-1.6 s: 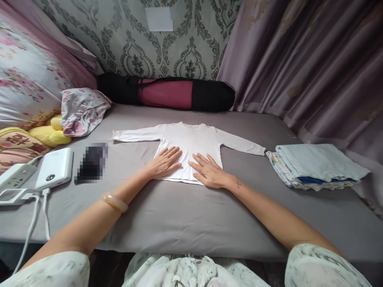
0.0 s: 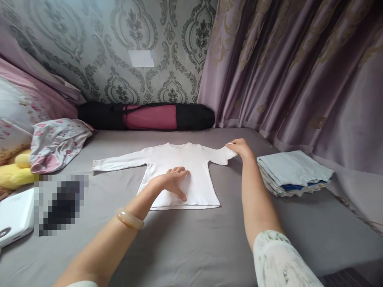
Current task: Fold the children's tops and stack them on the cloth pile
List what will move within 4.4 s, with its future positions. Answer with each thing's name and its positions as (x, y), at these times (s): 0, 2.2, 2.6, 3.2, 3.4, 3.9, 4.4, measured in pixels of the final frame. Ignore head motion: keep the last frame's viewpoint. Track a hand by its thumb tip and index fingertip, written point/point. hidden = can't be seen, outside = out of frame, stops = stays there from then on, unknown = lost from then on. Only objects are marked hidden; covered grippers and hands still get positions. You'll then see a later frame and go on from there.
left hand: (186, 203)/(191, 174) (179, 144)/(178, 149) (177, 151)/(170, 146) (169, 151)/(171, 147) (168, 153)/(171, 146) (166, 154)/(169, 150) (165, 156)/(168, 154)
right hand: (226, 146)/(227, 147) (188, 138)/(190, 134) (190, 139)/(190, 138) (200, 146)/(197, 144) (193, 150)/(196, 145) stops

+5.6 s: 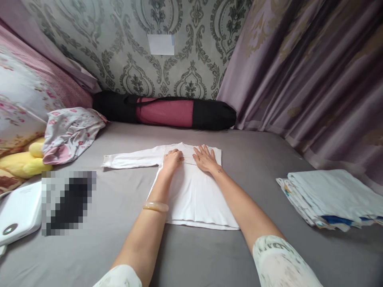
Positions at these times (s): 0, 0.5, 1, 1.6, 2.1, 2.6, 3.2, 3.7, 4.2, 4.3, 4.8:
left hand: (181, 158)/(183, 158) (169, 155)/(173, 148) (140, 149)/(138, 148) (125, 156)/(109, 157) unknown
right hand: (194, 155)/(194, 148) (181, 158)/(181, 151) (173, 160)/(177, 151) (177, 150)/(179, 145) (174, 150)/(173, 144) (159, 155)/(162, 152) (179, 139)/(173, 143) (210, 144)/(196, 148) (203, 150)/(204, 146) (203, 151)/(204, 146) (205, 157)/(207, 150)

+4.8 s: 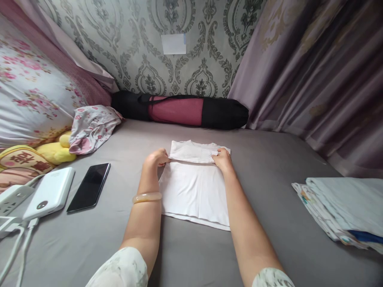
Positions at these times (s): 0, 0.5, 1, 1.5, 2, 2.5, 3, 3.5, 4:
left hand: (171, 164)/(170, 160) (167, 152)/(170, 151) (188, 151)/(190, 148) (186, 149)/(179, 145) (186, 146)/(179, 141) (197, 154)/(194, 147) (194, 152)/(187, 146) unknown
right hand: (212, 155)/(215, 149) (219, 155)/(217, 148) (191, 158)/(191, 150) (199, 156)/(204, 149) (204, 154)/(208, 146) (199, 156)/(200, 149) (205, 154)/(208, 148) (216, 153)/(222, 149) (209, 152)/(212, 147)

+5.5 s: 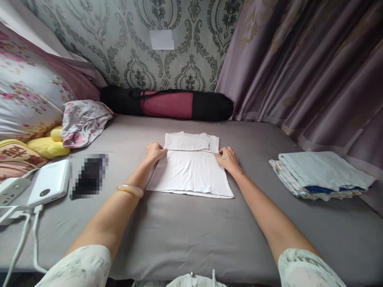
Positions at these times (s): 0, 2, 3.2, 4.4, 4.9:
white long-sleeved children's top: (190, 163) (191, 165) (194, 164) (194, 151) (193, 152)
right hand: (217, 154)/(219, 153) (229, 192)/(217, 192) (234, 170)/(225, 170) (220, 141)/(221, 142) (219, 142)/(220, 146)

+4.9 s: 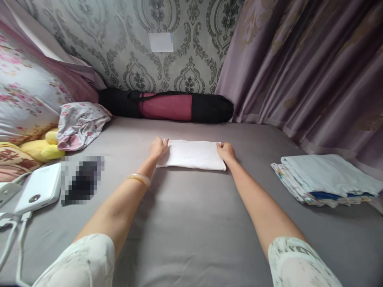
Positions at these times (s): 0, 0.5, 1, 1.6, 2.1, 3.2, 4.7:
left hand: (167, 141)/(163, 144) (161, 169)/(156, 169) (156, 168)/(153, 169) (186, 151)/(187, 145) (186, 151)/(182, 145) (174, 149)/(169, 144) (184, 151)/(181, 146)
right hand: (219, 144)/(220, 148) (219, 167)/(223, 170) (220, 168)/(225, 174) (188, 153)/(186, 146) (190, 153)/(191, 145) unknown

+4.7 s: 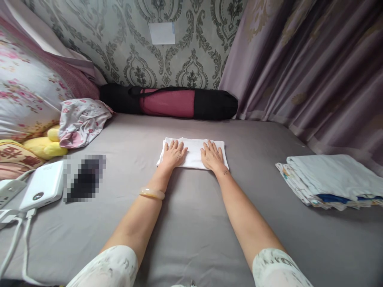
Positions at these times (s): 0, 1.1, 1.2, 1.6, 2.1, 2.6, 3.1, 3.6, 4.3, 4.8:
left hand: (186, 149)/(184, 143) (175, 146)/(180, 137) (174, 146)/(178, 136) (165, 142)/(167, 133) (158, 140)/(158, 134) (157, 139)/(156, 133) (161, 137)/(164, 131) (185, 148)/(187, 145) (183, 146)/(182, 143) (184, 147)/(182, 145)
right hand: (203, 149)/(204, 143) (185, 150)/(188, 143) (186, 151)/(189, 143) unknown

